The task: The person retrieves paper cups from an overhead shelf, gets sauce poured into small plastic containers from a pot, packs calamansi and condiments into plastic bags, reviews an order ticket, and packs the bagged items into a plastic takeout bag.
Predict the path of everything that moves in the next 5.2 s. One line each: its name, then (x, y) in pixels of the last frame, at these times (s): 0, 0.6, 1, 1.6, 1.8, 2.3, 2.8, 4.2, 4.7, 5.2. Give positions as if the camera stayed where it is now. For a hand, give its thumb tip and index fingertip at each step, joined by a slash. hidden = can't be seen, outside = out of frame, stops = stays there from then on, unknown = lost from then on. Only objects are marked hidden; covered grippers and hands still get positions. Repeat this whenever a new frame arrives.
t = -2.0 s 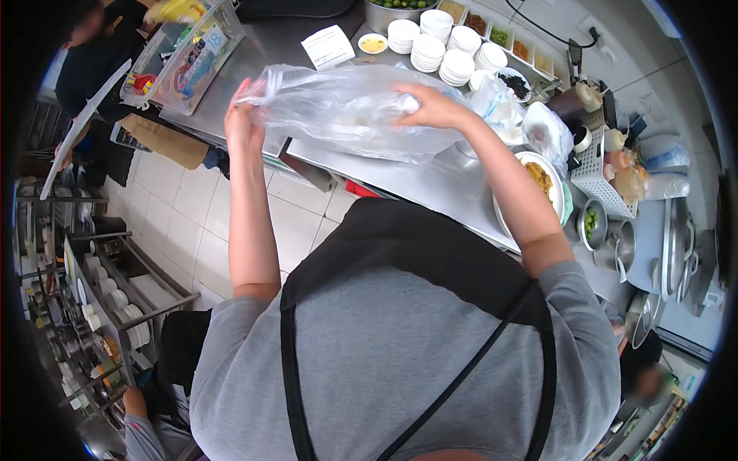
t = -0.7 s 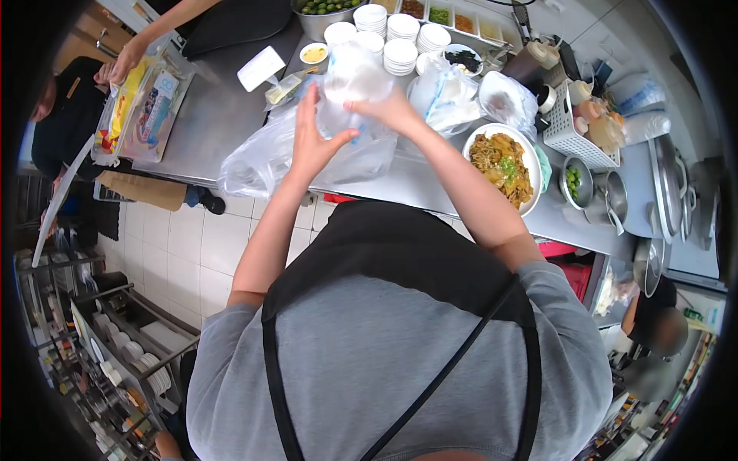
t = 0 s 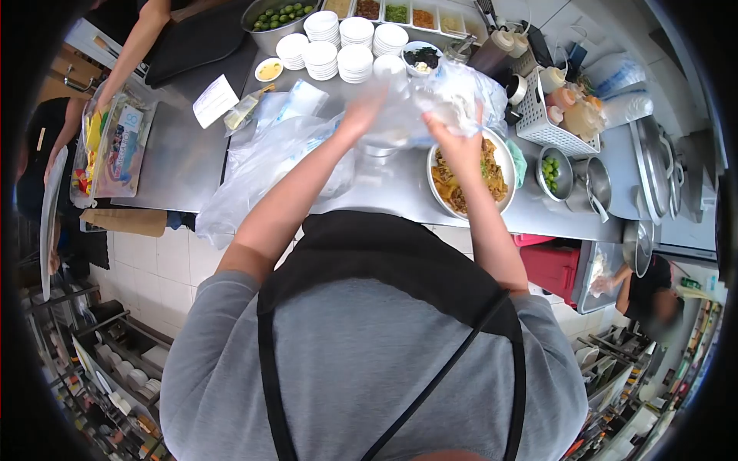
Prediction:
large clear plastic bag: (271, 173) (271, 173) (271, 173) (271, 173) (271, 173) (283, 172) (266, 179) (265, 173) (268, 167) (284, 182)
clear packet of white utensils: (450, 107) (385, 174) (397, 182) (378, 185) stops
blue-printed packet of white utensils: (482, 92) (489, 104) (396, 132) (389, 139) (379, 144) (379, 136) stops
blue-printed packet of white utensils: hidden hidden hidden hidden hidden (271, 169) (259, 176) (289, 195) (294, 207) (292, 177)
left hand: (387, 81)/(380, 81) (414, 145)/(405, 156) (393, 169)/(392, 173) (370, 135)/(375, 110) (374, 146)/(382, 119) (235, 194)/(228, 153) (202, 152)/(200, 133) (209, 143)/(209, 129) (210, 129)/(210, 113) (271, 152)/(280, 131)
right hand: (429, 116)/(453, 94) (497, 111)/(511, 96) (397, 150)/(407, 118) (403, 166)/(417, 101) (391, 165)/(397, 123) (319, 157)/(309, 137) (284, 176)/(260, 149) (303, 193)/(287, 190) (301, 212)/(282, 212) (285, 209)/(284, 166)

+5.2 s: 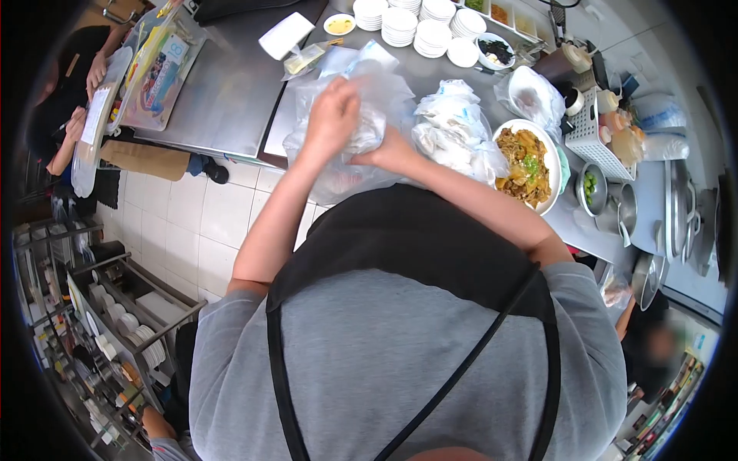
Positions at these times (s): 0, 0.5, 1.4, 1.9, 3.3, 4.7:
large clear plastic bag: (346, 136) (359, 114) (359, 109) (359, 109) (359, 109) (306, 145)
clear packet of white utensils: (461, 153) (461, 153) (461, 153) (461, 153) (461, 153) (402, 181)
blue-printed packet of white utensils: (452, 115) (452, 115) (453, 147) (454, 149) hidden (392, 157)
blue-printed packet of white utensils: (367, 129) (574, 93) (499, 97) (489, 94) (475, 119) (403, 127)
round clear plastic container: hidden (480, 134) hidden hidden hidden (407, 151)
left hand: (352, 98)/(368, 79) (374, 42)/(378, 34) (449, 135)/(444, 130) (447, 142)/(446, 133) (432, 119)/(427, 118) (363, 134)/(362, 124)
right hand: (351, 162)/(355, 118) (536, 96)/(538, 89) (474, 107)/(482, 94) (467, 99)/(475, 90) (451, 117)/(458, 83) (434, 148)/(428, 134)

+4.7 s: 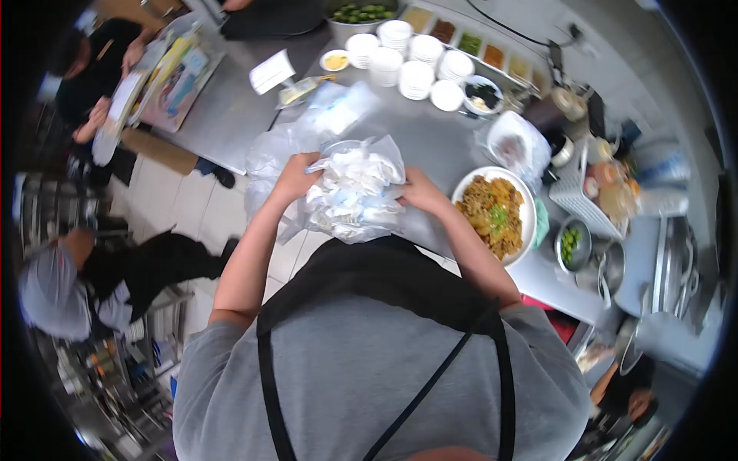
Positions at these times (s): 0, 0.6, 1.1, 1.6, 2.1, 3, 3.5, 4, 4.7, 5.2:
large clear plastic bag: (277, 173) (230, 285) (201, 342) (189, 346) (163, 322) (196, 272) (242, 243) (268, 221) (129, 280) (114, 231)
clear packet of white utensils: (352, 217) (293, 241) (203, 241) (181, 178) hidden hidden hidden hidden hidden hidden
blue-printed packet of white utensils: (353, 194) (288, 224) (201, 228) (180, 171) hidden hidden hidden hidden hidden hidden
blue-printed packet of white utensils: (360, 167) (286, 200) (197, 214) (177, 163) hidden hidden hidden hidden hidden hidden
round clear plastic container: (355, 190) (293, 222) (205, 229) (183, 171) hidden hidden hidden hidden hidden hidden
left hand: (322, 170)/(325, 160) (214, 262)/(203, 241) (191, 328)/(187, 320) (181, 345)/(177, 339) (165, 323)/(162, 314) (194, 281)/(186, 258) (240, 226)/(254, 210) (232, 204)/(268, 192) (116, 278)/(118, 263) (101, 238)/(109, 227)
right hand: (390, 189)/(389, 175) (308, 217)/(306, 207) (208, 227)/(210, 221) (187, 172)/(193, 169) (183, 180)/(185, 174) (173, 273)/(176, 274) (229, 277)/(234, 249) (260, 241)/(257, 236) (115, 282)/(113, 273) (104, 231)/(111, 223)

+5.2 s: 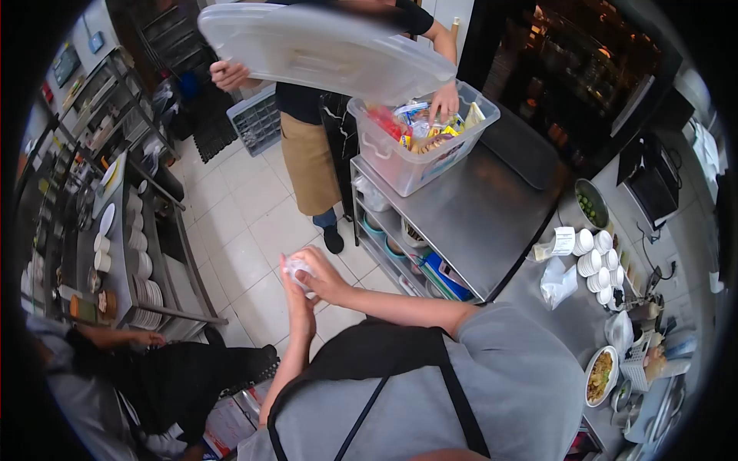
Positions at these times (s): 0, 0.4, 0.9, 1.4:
large clear plastic bag: (299, 273) (280, 224) hidden hidden
left hand: (289, 279)/(287, 258) (275, 213)/(275, 225) (234, 262)/(232, 264) (202, 277)/(200, 283)
right hand: (298, 270)/(300, 259) (277, 224)/(275, 206) (241, 200)/(241, 193) (183, 203)/(182, 199)

